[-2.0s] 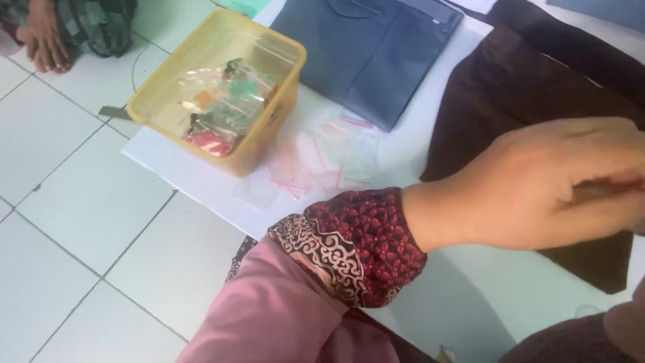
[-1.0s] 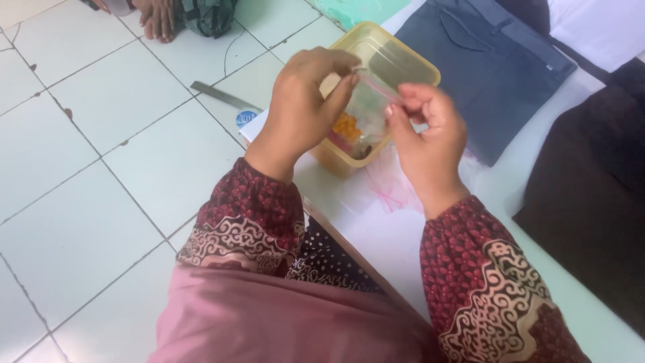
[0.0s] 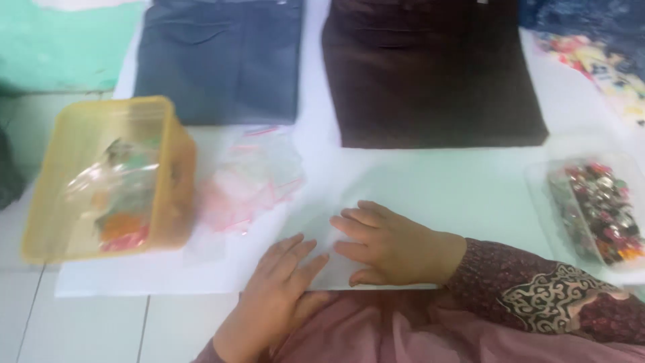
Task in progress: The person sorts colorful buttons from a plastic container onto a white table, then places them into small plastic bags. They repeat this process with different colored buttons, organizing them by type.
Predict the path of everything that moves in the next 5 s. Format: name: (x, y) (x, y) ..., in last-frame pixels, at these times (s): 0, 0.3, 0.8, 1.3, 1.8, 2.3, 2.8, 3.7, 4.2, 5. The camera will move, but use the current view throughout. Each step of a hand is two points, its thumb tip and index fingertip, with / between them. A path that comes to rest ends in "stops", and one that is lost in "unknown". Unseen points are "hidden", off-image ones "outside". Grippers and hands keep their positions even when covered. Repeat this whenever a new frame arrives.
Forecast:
clear plastic container of mixed buttons: (599, 210) (599, 210) (599, 210) (599, 210) (599, 210) (599, 210) (604, 224) (593, 221) stops
left hand: (328, 295)/(324, 256) (373, 295)/(377, 258) (385, 291)/(392, 254) (383, 292)/(390, 256) (377, 292)/(386, 257) (389, 297)/(401, 258) (424, 299)/(445, 262) (421, 299)/(441, 265) (422, 299)/(441, 267) (416, 302)/(438, 268)
right hand: (348, 287)/(344, 250) (433, 286)/(431, 247) (452, 290)/(454, 245) (470, 299)/(469, 258) (468, 302)/(470, 266) (588, 287)/(609, 262) (611, 279)/(616, 280) (566, 246)/(556, 192) (599, 221)/(587, 207) (640, 253)/(610, 247)

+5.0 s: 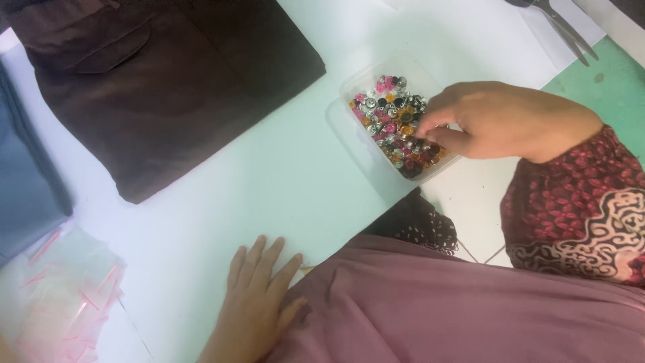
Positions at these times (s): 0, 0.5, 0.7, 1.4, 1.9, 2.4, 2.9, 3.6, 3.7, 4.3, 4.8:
left hand: (304, 300)/(300, 259) (304, 296)/(300, 259) (305, 296)/(301, 259) (306, 294)/(301, 258) (307, 294)/(302, 256) (321, 296)/(330, 246) (415, 164)/(423, 147) (408, 103)/(423, 99) (404, 91)/(415, 98) (400, 93)/(412, 103) (291, 178)/(296, 191)
right hand: (436, 138)/(419, 143) (410, 134)/(393, 141) (408, 116)/(394, 120) (418, 128)/(390, 125) (437, 145)/(427, 156) (460, 120)/(443, 119) (469, 119)/(450, 119) (447, 112)/(441, 93) (446, 113)/(441, 94) (429, 111)/(426, 103) (419, 94)/(427, 96)

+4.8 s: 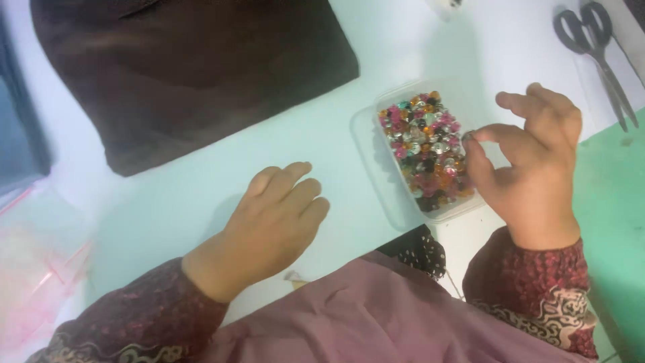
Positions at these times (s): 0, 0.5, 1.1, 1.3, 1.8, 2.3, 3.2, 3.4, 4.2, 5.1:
round silver button: (468, 138) (359, 176) (256, 212) stops
left hand: (306, 199)/(308, 214) (225, 219)/(228, 213) (255, 223)/(252, 209) (301, 210)/(302, 196) (412, 130)/(403, 131) (409, 119)/(401, 125) (401, 121)/(400, 126) (400, 123)/(399, 127) (395, 122)/(393, 128) (209, 213)/(209, 209)
right hand: (462, 137)/(472, 143) (243, 205)/(252, 203) (299, 222)/(302, 217) (405, 169)/(403, 160) (432, 143)/(428, 131) (429, 137)/(428, 131) (423, 132)/(421, 127) (423, 135)/(423, 131) (428, 130)/(421, 121) (260, 215)/(258, 212)

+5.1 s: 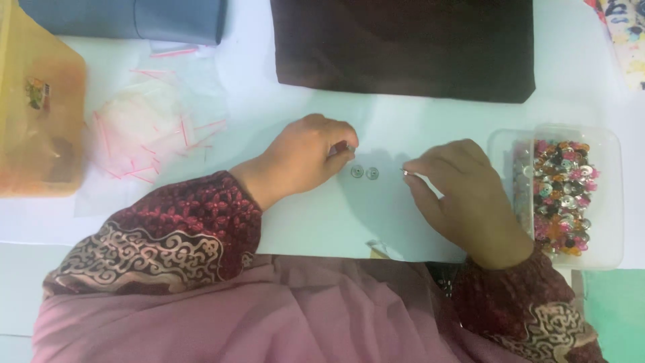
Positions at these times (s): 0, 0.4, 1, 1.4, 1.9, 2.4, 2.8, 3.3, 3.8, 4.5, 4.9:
clear plastic container of mixed buttons: (567, 198) (567, 198) (567, 198) (567, 198) (580, 193) (570, 201) (565, 194) stops
round silver button: (405, 172) (366, 157) stops
round silver button: hidden hidden hidden hidden hidden hidden hidden hidden hidden (455, 163) (346, 140)
round silver button: hidden hidden hidden hidden hidden hidden hidden hidden hidden (504, 208) (379, 145)
left hand: (349, 152)/(352, 149) (343, 152)/(343, 151) (350, 158)/(357, 155) (372, 160)/(382, 162) (538, 198)/(539, 197) (545, 194)/(534, 196) (545, 186)/(535, 188) (540, 179)/(549, 187) (544, 176)/(559, 185) (452, 163)/(452, 157) (348, 142)/(347, 137)
right hand: (410, 177)/(409, 174) (368, 151)/(369, 158) (378, 148)/(375, 151) (411, 162)/(407, 164) outside (633, 233)/(633, 215) (595, 213)/(597, 221) (604, 207)/(592, 216) (606, 206)/(592, 208) (501, 201)/(504, 203) (388, 144)/(387, 145)

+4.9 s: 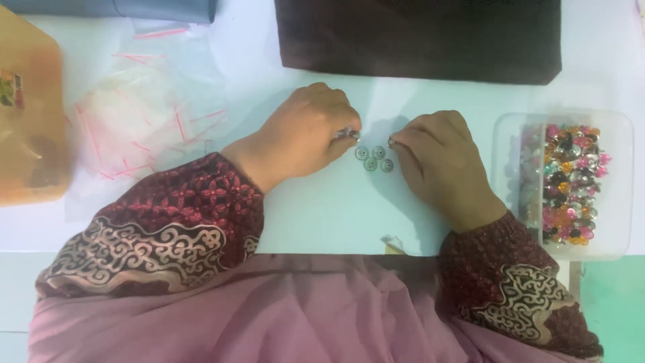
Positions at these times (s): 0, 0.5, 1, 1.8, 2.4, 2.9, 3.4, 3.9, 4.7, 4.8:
round silver button: (353, 133) (357, 138) (351, 148) hidden hidden hidden hidden hidden (338, 158) (338, 158)
round silver button: (391, 142) (389, 145) (391, 148) hidden hidden hidden hidden (375, 151) stops
round silver button: hidden hidden hidden hidden hidden hidden hidden (439, 209) (358, 171) (358, 171)
left hand: (355, 134)/(354, 130) (349, 139)/(348, 134) (341, 143)/(349, 141) (410, 175)/(422, 182) (571, 151)/(563, 163) (547, 139)/(549, 157) (551, 153)/(562, 158) (333, 171)/(325, 187) (325, 163)/(318, 160) (323, 160)/(318, 156)
right hand: (399, 138)/(398, 139) (394, 141)/(393, 140) (406, 148)/(400, 145) (453, 182)/(441, 183) (616, 186)/(617, 173) (597, 178)/(593, 174) (599, 187)/(598, 183) (444, 204)/(447, 210) (382, 156)/(379, 159) (390, 158)/(383, 159)

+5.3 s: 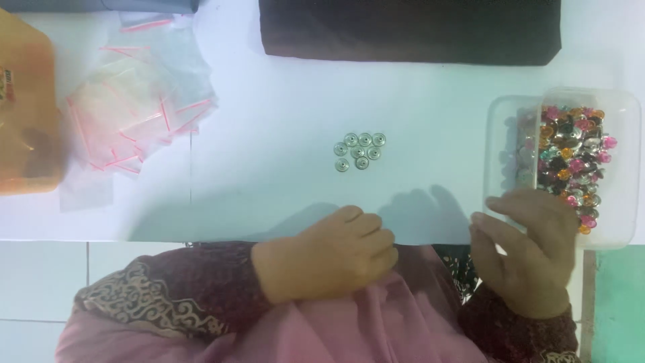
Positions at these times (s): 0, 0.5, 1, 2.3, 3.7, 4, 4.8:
left hand: (386, 251)/(374, 259) (488, 230)/(473, 247) (580, 169)/(567, 190) (593, 184)/(575, 197) (321, 121)/(315, 128) (328, 125)/(320, 125) (301, 120)/(323, 135)
right hand: (480, 218)/(481, 221) outside (626, 213)/(608, 199) (607, 192)/(601, 182) (348, 118)/(358, 131) (359, 111)/(362, 119) (385, 109)/(360, 110)

